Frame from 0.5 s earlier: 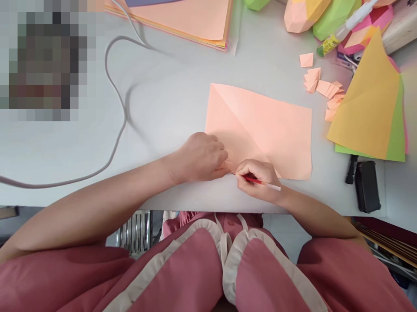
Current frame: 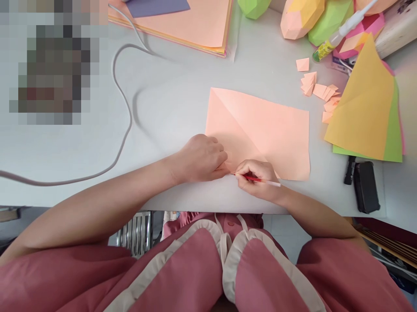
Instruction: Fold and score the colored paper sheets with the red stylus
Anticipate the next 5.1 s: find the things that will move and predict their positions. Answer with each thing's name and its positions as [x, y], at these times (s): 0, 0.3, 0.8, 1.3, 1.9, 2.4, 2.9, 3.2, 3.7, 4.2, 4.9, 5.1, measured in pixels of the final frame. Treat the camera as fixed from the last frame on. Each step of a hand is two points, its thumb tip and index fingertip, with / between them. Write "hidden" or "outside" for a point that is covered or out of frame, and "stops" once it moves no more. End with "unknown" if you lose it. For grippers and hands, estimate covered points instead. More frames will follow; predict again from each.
red stylus: [257, 179] [278, 155] [259, 161] [258, 161] [265, 150] [260, 159] [256, 160] [254, 162] stops
small peach paper square: [226, 167] [225, 162] [221, 161] [223, 165] [233, 162] [234, 159] [234, 158] [233, 158] [233, 158] [234, 158] stops
left hand: [227, 166]/[210, 166] [224, 165]/[207, 167] [218, 163]/[216, 149] [223, 162]/[216, 157] [240, 160]/[230, 154] [227, 153]/[226, 153] [224, 159]/[223, 159] [224, 158]/[221, 163] [225, 160]/[221, 162] [226, 159]/[221, 162] [230, 162]/[228, 168] [232, 162]/[231, 172]
right hand: [238, 175]/[243, 180] [263, 149]/[259, 149] [249, 153]/[242, 144] [250, 153]/[243, 149] [248, 153]/[247, 143] [245, 157]/[245, 157] [243, 157]/[242, 160] [242, 157]/[241, 161] [241, 156]/[239, 160] [240, 157]/[238, 161] [242, 156]/[239, 164] [243, 157]/[239, 165]

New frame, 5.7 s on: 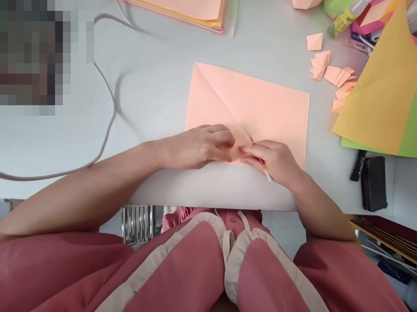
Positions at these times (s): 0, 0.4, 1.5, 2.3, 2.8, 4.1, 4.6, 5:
red stylus: [261, 161] [261, 162] [274, 178] [271, 178] [271, 178] [303, 143] [255, 167] [280, 164]
small peach paper square: [237, 153] [240, 153] [241, 153] [241, 153] [241, 153] [236, 150] [234, 146] [267, 148]
left hand: [221, 154]/[233, 167] [216, 151]/[239, 164] [212, 157]/[239, 164] [212, 158]/[239, 164] [212, 159]/[238, 164] [227, 150]/[221, 145] [227, 135]/[230, 128] [223, 132]/[226, 112]
right hand: [242, 158]/[240, 155] [243, 160]/[240, 154] [254, 170]/[254, 173] [253, 173]/[258, 176] [254, 173]/[259, 177] [291, 133]/[290, 122] [239, 160]/[236, 156] [280, 145]/[270, 141]

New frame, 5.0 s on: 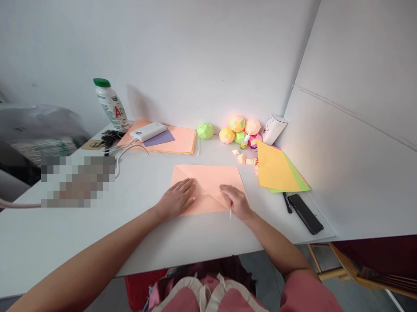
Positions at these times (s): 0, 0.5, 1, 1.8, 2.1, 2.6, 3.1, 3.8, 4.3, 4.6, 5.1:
red stylus: [230, 206] [256, 192] [232, 208] [282, 207] hidden hidden hidden hidden hidden hidden hidden
small peach paper square: [220, 198] [239, 176] [204, 204] [199, 199] [199, 198] [199, 195] [208, 197] [218, 196] [220, 198] [218, 199] [217, 200]
large creased peach sheet: [208, 188] [200, 183] stops
left hand: [195, 197]/[196, 186] [194, 193]/[193, 184] [204, 202]/[200, 188] [198, 201]/[196, 189] [198, 199]/[195, 187] [198, 197]/[196, 186] [208, 195]/[204, 187] [214, 194]/[210, 192] [213, 198]/[215, 197] [212, 198]/[214, 195] [214, 196]/[215, 198]
right hand: [226, 195]/[221, 194] [248, 180]/[244, 183] [220, 201]/[215, 204] [281, 206]/[278, 209] [275, 191]/[278, 194] [272, 183]/[277, 188] [247, 178]/[248, 185] [217, 191]/[222, 200] [222, 189]/[217, 192] [218, 193]/[216, 196] [218, 194]/[218, 197]

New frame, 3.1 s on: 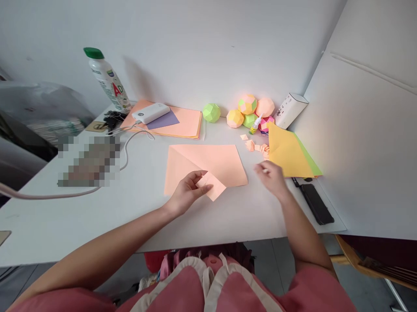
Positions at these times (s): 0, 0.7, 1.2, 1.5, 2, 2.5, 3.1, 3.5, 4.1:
small peach paper square: [212, 185] [224, 185] [226, 187] [224, 188] [223, 189] [222, 190] [221, 187] [220, 187] [218, 189]
left hand: [213, 184]/[209, 175] [219, 182]/[216, 179] [218, 187]/[221, 185] [218, 186]/[219, 183] [219, 185]/[220, 186] [220, 185]/[216, 182] [218, 186]/[214, 178] [217, 183]/[213, 177] [218, 188]/[217, 181]
right hand: [255, 167]/[257, 174] [223, 180]/[227, 189] [228, 177]/[223, 180] [223, 182]/[222, 185] [223, 182]/[224, 185] [224, 183]/[223, 186] [225, 179]/[228, 189] [225, 179]/[227, 189] [222, 182]/[226, 189]

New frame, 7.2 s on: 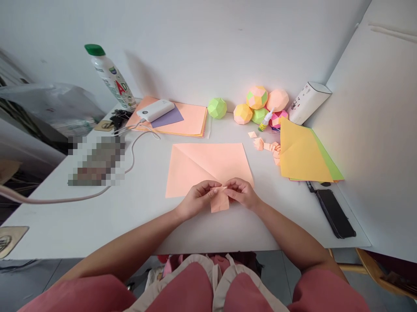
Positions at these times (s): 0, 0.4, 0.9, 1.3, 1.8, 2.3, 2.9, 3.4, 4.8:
small peach paper square: [220, 199] [218, 195] [219, 197] [219, 197] [220, 197] [219, 196] [219, 188] [221, 190] [220, 192]
left hand: [220, 190]/[220, 186] [221, 194]/[219, 181] [221, 194]/[220, 184] [220, 192]/[219, 185] [222, 192]/[220, 195] [221, 190]/[216, 194] [215, 184]/[212, 181] [221, 192]/[219, 180] [222, 190]/[218, 194]
right hand: [225, 190]/[225, 188] [225, 191]/[223, 187] [223, 193]/[221, 192] [221, 198]/[217, 191] [222, 193]/[219, 190] [223, 190]/[224, 192] [224, 193]/[224, 181] [226, 188]/[226, 185] [222, 192]/[221, 192]

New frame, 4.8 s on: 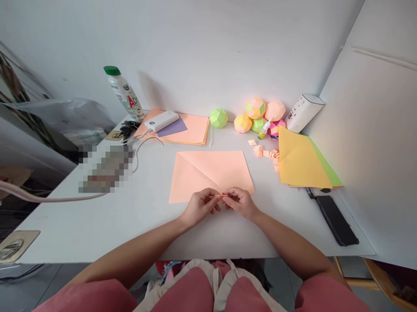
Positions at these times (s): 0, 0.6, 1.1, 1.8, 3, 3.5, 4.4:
left hand: [223, 195]/[219, 199] [220, 191]/[215, 201] [222, 192]/[222, 204] [225, 198]/[222, 204] [226, 204]/[224, 200] [225, 203]/[225, 193] [220, 189]/[215, 198]

